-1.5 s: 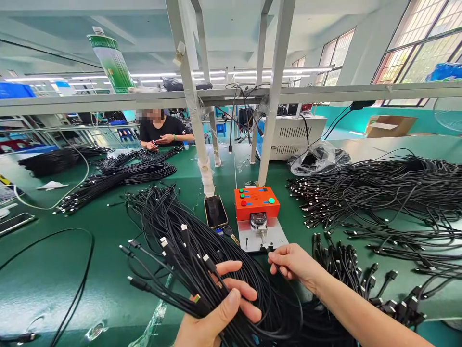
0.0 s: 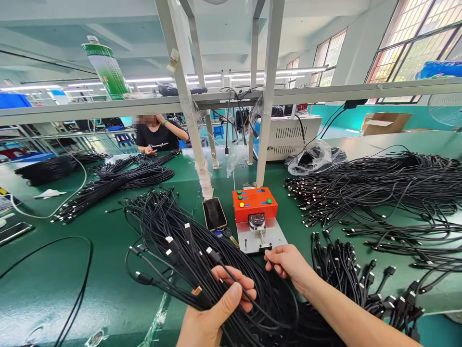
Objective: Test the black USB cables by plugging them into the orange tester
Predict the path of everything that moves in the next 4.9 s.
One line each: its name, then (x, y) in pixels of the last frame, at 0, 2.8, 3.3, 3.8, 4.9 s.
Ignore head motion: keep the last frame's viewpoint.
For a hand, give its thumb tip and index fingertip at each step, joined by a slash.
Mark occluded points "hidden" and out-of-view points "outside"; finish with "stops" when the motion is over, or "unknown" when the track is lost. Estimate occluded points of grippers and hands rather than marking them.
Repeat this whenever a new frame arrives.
right hand: (265, 251)/(268, 262) (264, 250)/(266, 259) (267, 255)/(264, 262) (267, 263)/(276, 270) (264, 256)/(272, 262)

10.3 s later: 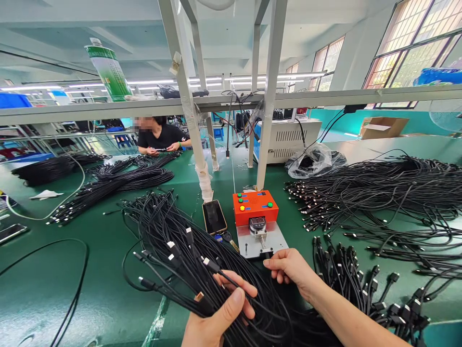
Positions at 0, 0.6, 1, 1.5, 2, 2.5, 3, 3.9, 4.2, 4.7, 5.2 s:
bundle of black USB cables: (198, 278) (198, 278) (197, 279) (198, 279) (197, 280) (197, 280) (200, 277) (202, 277) (202, 277) (204, 275) (233, 268)
black USB cable: (280, 293) (280, 292) (280, 293) (280, 293) (293, 293) (291, 291) (292, 288) (293, 288) (293, 287) (295, 289) hidden
black USB cable: hidden hidden hidden hidden hidden hidden hidden hidden (231, 278) (232, 276) (277, 269)
left hand: (242, 290)/(241, 284) (243, 292)/(240, 283) (243, 292)/(239, 284) (244, 293)/(240, 284) (244, 295)/(241, 287) (244, 294)/(240, 286) (245, 290)/(242, 285) (247, 291)/(244, 284) (247, 290)/(244, 284) (249, 290)/(246, 282) (286, 278)/(279, 260)
right hand: (265, 262)/(273, 269) (265, 262)/(273, 270) (264, 262)/(273, 269) (264, 261)/(273, 269) (270, 272)/(275, 282) (267, 266)/(267, 276) (268, 261)/(266, 269) (268, 260)/(266, 268) (268, 261)/(266, 268) (268, 263)/(268, 271) (308, 262)/(308, 269)

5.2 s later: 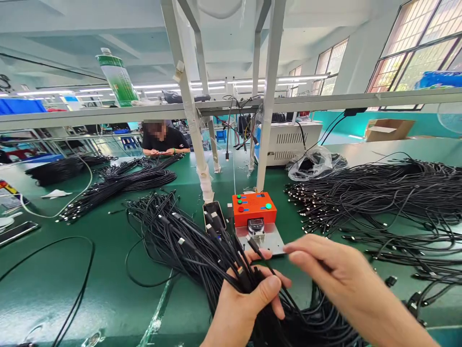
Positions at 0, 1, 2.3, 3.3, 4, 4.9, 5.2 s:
bundle of black USB cables: (227, 265) hidden (202, 275) (212, 263) (206, 269) (196, 272) (194, 273)
black USB cable: (269, 267) (278, 293) (276, 292) hidden hidden hidden hidden
black USB cable: hidden hidden hidden (265, 283) (285, 289) (278, 297) (277, 295)
right hand: (299, 262)/(300, 269) (263, 261)/(266, 275) (263, 259)/(264, 272) unknown

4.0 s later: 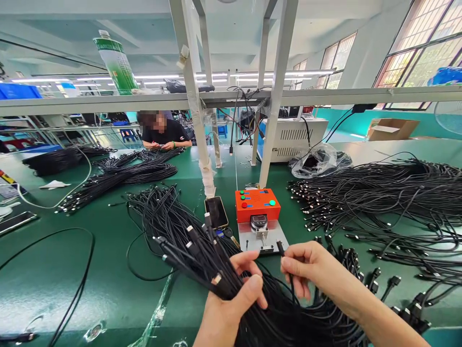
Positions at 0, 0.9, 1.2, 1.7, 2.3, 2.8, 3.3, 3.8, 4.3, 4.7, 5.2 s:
bundle of black USB cables: (211, 265) (201, 268) (199, 269) (199, 269) (199, 271) (199, 269) (199, 271) (200, 270) stops
black USB cable: (292, 286) (282, 292) (280, 291) (279, 290) (279, 290) (278, 290) (279, 290) (279, 289) (290, 292) (285, 291) (284, 290)
left hand: (256, 275)/(255, 255) (232, 271)/(246, 272) (231, 272)/(244, 273) (231, 273)/(245, 273) (231, 275)/(246, 275) stops
right hand: (278, 269)/(286, 284) (264, 261)/(271, 272) (264, 259)/(271, 271) (264, 260)/(271, 271) (264, 260)/(271, 270) (264, 260)/(272, 270) (265, 260)/(272, 270) (264, 261)/(272, 270) (273, 264)/(278, 278) (268, 261)/(271, 272) (267, 258)/(269, 269)

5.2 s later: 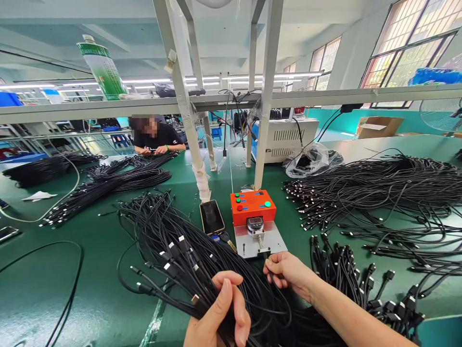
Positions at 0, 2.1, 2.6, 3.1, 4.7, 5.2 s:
bundle of black USB cables: (195, 279) hidden hidden (199, 294) hidden hidden
right hand: (265, 262)/(266, 273) (199, 221)/(209, 207) unknown

